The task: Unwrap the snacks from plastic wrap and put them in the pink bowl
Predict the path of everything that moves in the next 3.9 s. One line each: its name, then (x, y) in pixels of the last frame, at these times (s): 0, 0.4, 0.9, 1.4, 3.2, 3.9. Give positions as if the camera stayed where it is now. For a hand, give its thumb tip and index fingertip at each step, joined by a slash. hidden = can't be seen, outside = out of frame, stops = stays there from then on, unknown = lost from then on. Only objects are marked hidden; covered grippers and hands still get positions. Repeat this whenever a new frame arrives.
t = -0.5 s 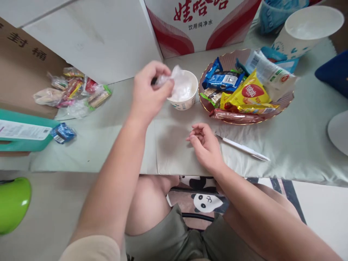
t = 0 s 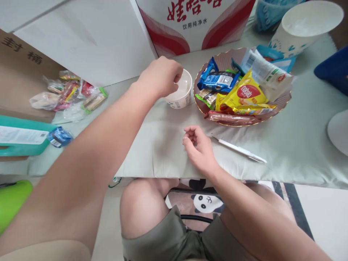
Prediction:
small folded piece of clear plastic wrap: (180, 87) (181, 90) (175, 92) (178, 88) stops
green-edged cracker packets: (96, 100) (96, 100) (96, 100) (96, 100) (171, 147) (177, 151)
sheet of clear plastic wrap: (94, 99) (94, 99) (94, 99) (94, 99) (170, 139) (177, 150)
left hand: (172, 91)/(177, 86) (171, 96)/(184, 95) (174, 88)/(179, 89) (124, 128)/(135, 126) (158, 129)/(156, 127) (172, 145)/(179, 144)
right hand: (184, 139)/(184, 132) (183, 140)/(182, 134) (184, 142)/(182, 137) (181, 151)/(178, 148) (180, 153)/(178, 136) (195, 149)/(191, 132)

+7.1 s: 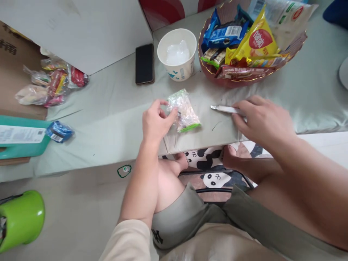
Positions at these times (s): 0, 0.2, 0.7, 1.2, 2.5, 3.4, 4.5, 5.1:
green-edged cracker packets: (183, 112) (184, 113) (187, 123) (194, 112) (191, 122) (191, 127) (192, 123) (192, 120)
sheet of clear plastic wrap: (182, 111) (182, 111) (179, 115) (194, 113) (187, 134) (192, 127) (188, 123) (190, 125)
white craft knife: (235, 111) (240, 102) (247, 100) stops
left hand: (177, 110)/(170, 106) (177, 110)/(166, 95) (163, 99)/(162, 109) (154, 114)/(157, 118) (149, 149)/(156, 150) (171, 127)/(170, 112) (180, 139)/(174, 112) (176, 140)/(175, 112)
right hand: (233, 112)/(232, 113) (230, 111)/(223, 105) (210, 121)/(198, 119) (245, 103)/(236, 107) (233, 136)/(221, 139) (196, 131)/(188, 116) (196, 129)/(187, 117) (195, 128)/(187, 112)

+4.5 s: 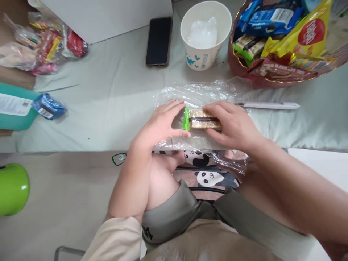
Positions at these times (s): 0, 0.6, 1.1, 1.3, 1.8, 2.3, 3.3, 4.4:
green-edged cracker packets: (204, 120) (205, 117) (247, 45) hidden hidden hidden (285, 12) (286, 20)
left hand: (188, 135)/(186, 105) (183, 136)/(185, 105) (183, 135)/(185, 104) (181, 135)/(184, 105) (182, 134)/(184, 105) (182, 134)/(184, 105) (182, 134)/(184, 105) (177, 155)/(179, 124)
right hand: (208, 128)/(200, 113) (208, 127)/(202, 107) (237, 90)/(246, 28) unknown

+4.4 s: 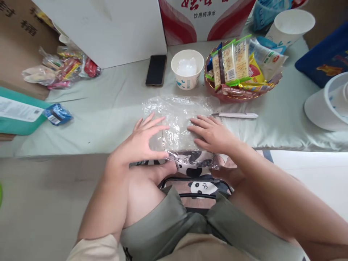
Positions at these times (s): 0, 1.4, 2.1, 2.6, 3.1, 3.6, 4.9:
sheet of clear plastic wrap: (181, 129) (188, 127) (191, 128) (190, 135) (181, 135) (187, 127) (185, 129)
left hand: (167, 154)/(170, 129) (170, 150)/(180, 145) (162, 142)/(165, 145) (175, 132)/(175, 120) (151, 110)/(152, 113) (168, 146)/(166, 147) (152, 124)/(149, 134)
right hand: (196, 139)/(187, 128) (202, 118)/(196, 99) (217, 136)/(211, 135) (208, 141)/(206, 141) (208, 130)/(208, 137) (214, 121)/(214, 125) (218, 121)/(221, 133)

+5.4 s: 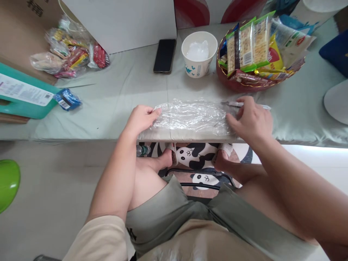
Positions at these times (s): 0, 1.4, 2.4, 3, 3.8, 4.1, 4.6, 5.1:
sheet of clear plastic wrap: (193, 119) (195, 120) (201, 123) (198, 112) (200, 111) (198, 109) (195, 109) (199, 108)
left hand: (161, 110)/(153, 121) (185, 146)/(191, 139) (188, 154)/(195, 125) (188, 118)/(189, 126) (183, 109)/(183, 115) (182, 108)/(182, 112) (188, 129)/(188, 125) (182, 128)/(186, 123)
right hand: (229, 114)/(233, 103) (213, 134)/(207, 134) (216, 124)/(221, 128) (216, 121)/(214, 115) (213, 115)/(212, 104) (195, 134)/(189, 122) (201, 129)/(198, 125) (208, 126)/(207, 127)

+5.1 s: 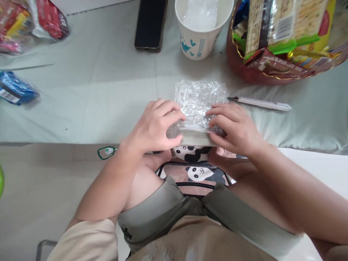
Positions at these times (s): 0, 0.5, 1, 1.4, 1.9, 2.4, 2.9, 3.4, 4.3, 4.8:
sheet of clear plastic wrap: (199, 106) (201, 115) (204, 114) (202, 111) (195, 111) (212, 110) (210, 128) (212, 128) (194, 90) (186, 4)
left hand: (177, 132)/(181, 125) (186, 129)/(189, 116) (182, 116)/(184, 112) (182, 110)/(182, 93) (182, 103)/(179, 91) (215, 120)/(205, 113) (212, 119)/(208, 116) (204, 117)/(210, 118) (195, 94)/(178, 77) (181, 25)/(170, 32)
right hand: (210, 130)/(208, 131) (213, 127)/(208, 123) (221, 116)/(233, 88) (208, 128)/(200, 122) (214, 115)/(209, 119) (208, 123)/(210, 117) (216, 120)/(212, 117) (223, 124)/(215, 123) (209, 100)/(215, 81) (226, 103)/(227, 91)

